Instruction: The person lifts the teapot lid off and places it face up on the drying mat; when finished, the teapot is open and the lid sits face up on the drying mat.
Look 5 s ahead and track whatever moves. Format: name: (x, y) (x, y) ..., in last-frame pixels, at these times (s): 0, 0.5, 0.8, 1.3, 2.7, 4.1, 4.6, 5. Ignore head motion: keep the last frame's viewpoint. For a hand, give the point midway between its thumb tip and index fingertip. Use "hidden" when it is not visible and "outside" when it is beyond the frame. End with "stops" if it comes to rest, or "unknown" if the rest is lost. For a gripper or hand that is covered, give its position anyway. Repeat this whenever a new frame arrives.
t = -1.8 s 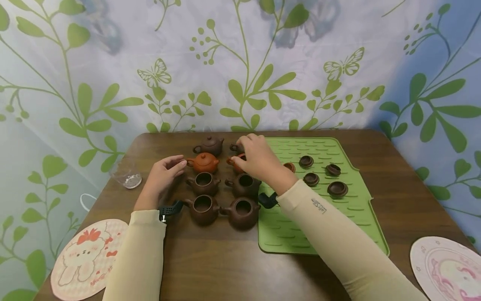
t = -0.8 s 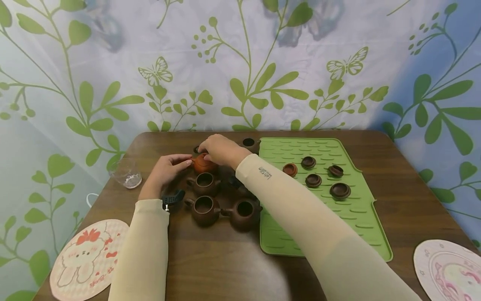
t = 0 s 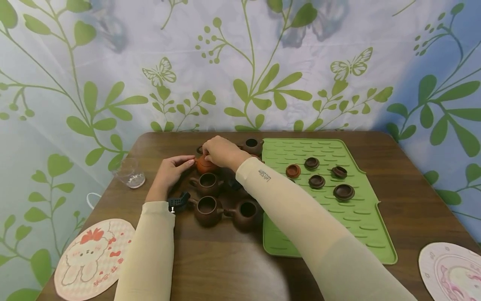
orange clay teapot lid: (206, 160) (205, 159) (203, 155) (222, 150) (288, 145) (282, 157) stops
right hand: (208, 158) (207, 156) (205, 153) (225, 147) (288, 143) (284, 156) stops

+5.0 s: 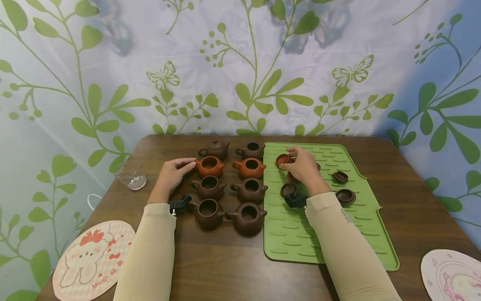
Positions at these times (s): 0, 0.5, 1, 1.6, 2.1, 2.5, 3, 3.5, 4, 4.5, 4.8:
dark brown clay teapot lid: (216, 145) (216, 145) (216, 145) (216, 145) (215, 142) (215, 143) (214, 143) (214, 138) (227, 137) (242, 136) (250, 131)
left hand: (198, 161) (199, 161) (198, 159) (202, 148) (206, 149) stops
right hand: (288, 157) (288, 157) (285, 151) (246, 137) (218, 141) (218, 142) (216, 142) (214, 137) (228, 136) (242, 129) (251, 125)

